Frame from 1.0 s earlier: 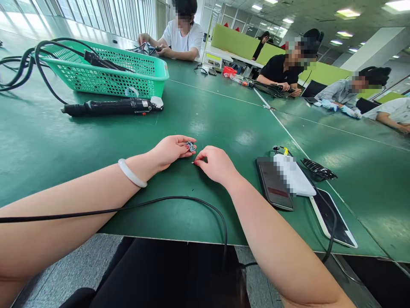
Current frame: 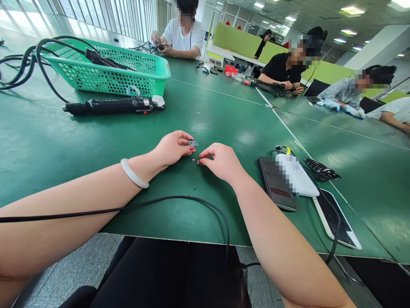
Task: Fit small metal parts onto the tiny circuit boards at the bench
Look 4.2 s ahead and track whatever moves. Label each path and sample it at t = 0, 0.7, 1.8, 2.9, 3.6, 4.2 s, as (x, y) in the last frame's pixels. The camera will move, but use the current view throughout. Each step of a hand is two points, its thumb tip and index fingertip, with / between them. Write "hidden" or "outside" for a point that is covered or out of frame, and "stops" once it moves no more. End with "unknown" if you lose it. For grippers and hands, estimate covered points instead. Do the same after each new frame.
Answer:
tiny blue circuit board: (193, 144) (197, 152) (195, 150) (190, 139) (199, 150) (200, 152)
left hand: (195, 150)/(194, 141) (200, 158)/(200, 151) (195, 156)/(195, 148) (189, 141)/(191, 137) (199, 155)/(202, 150) (201, 154)/(203, 151)
right hand: (201, 159)/(199, 159) (203, 148)/(198, 152) (202, 166)/(202, 169) (195, 159)/(193, 160) (206, 147)/(202, 153) (206, 147)/(204, 150)

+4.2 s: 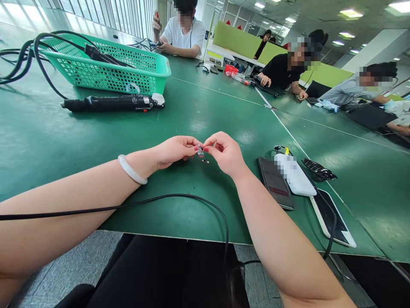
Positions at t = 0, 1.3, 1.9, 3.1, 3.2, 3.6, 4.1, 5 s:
tiny blue circuit board: (201, 151) (201, 148) (201, 147) (194, 144) (195, 145) (193, 146) (192, 146) (194, 148)
small silver metal clip: (206, 161) (206, 161) (206, 161) (205, 163) (205, 161) (205, 159) (205, 157) (206, 149)
left hand: (201, 153)/(203, 150) (202, 150)/(198, 149) (201, 148)/(198, 149) (201, 150)/(196, 143) (201, 151)/(197, 143) (199, 152)/(197, 145) (201, 152)/(195, 146) (201, 154)/(197, 148)
right hand: (206, 146)/(204, 148) (205, 147)/(202, 148) (209, 145)/(202, 147) (209, 162)/(207, 164) (210, 159)/(206, 163) (204, 159)/(201, 162) (208, 157)/(206, 156) (211, 149)/(208, 152)

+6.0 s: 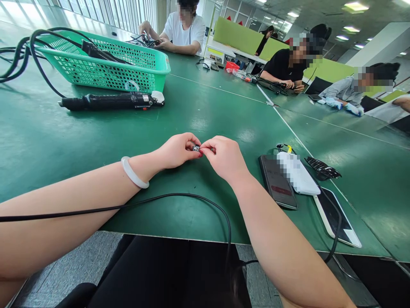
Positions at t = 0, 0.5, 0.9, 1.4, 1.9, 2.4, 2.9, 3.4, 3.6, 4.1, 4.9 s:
left hand: (201, 156)/(200, 149) (203, 154)/(201, 149) (201, 158)/(202, 141) (200, 157)/(202, 144) (196, 156)/(198, 146) (188, 156)/(188, 153) (191, 149)/(187, 153) (189, 151)/(188, 154) (188, 150)/(188, 154) (191, 147)/(191, 150) (192, 145)/(191, 147)
right hand: (205, 148)/(200, 152) (203, 152)/(200, 150) (206, 150)/(203, 150) (205, 151)/(204, 150) (205, 151)/(205, 151) (205, 153)/(205, 152) (204, 153)/(204, 153) (204, 154)/(205, 153) (204, 154)/(205, 155) (197, 157)/(199, 157) (197, 157)/(200, 157)

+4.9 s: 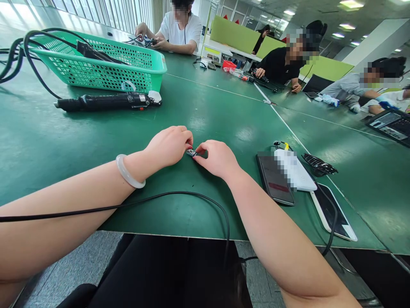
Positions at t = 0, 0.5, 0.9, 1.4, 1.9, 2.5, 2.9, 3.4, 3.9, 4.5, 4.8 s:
tiny blue circuit board: (191, 152) (196, 146) (189, 143) (141, 138) (87, 153) hidden hidden hidden hidden hidden hidden
tiny blue circuit board: hidden hidden hidden hidden hidden hidden (101, 145) (195, 128) (190, 129) (199, 138) (197, 136)
bunch of small metal parts: hidden hidden hidden hidden hidden (85, 158) (139, 155) (193, 152) stops
left hand: (189, 144)/(188, 146) (188, 151)/(187, 140) (195, 145)/(200, 145) (148, 140)/(149, 138) (72, 151)/(87, 154) (78, 150)/(88, 149) (110, 145)/(115, 146) (196, 124)/(200, 128) (192, 127)/(196, 124) (204, 139)/(206, 136) (201, 139)/(204, 134)
right hand: (194, 155)/(197, 156) (200, 149)/(200, 149) (192, 149)/(192, 150) (196, 147)/(198, 148) (198, 144)/(198, 149) (199, 144)/(198, 149) (200, 145)/(196, 150) (207, 149)/(199, 148) (198, 146)/(194, 149) (203, 139)/(201, 144) (201, 137)/(199, 141)

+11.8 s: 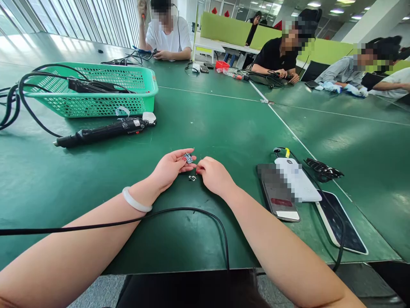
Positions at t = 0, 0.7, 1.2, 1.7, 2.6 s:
tiny blue circuit board: (188, 158) (196, 162) (194, 159) (188, 156) (194, 163)
left hand: (188, 158)/(194, 151) (200, 167)/(197, 159) (196, 161)/(193, 157) (188, 156)/(188, 152) (197, 166)/(194, 159)
right hand: (200, 169)/(199, 174) (204, 159)/(204, 164) (205, 159)/(199, 161) (197, 176)/(195, 179) (203, 163)/(197, 166)

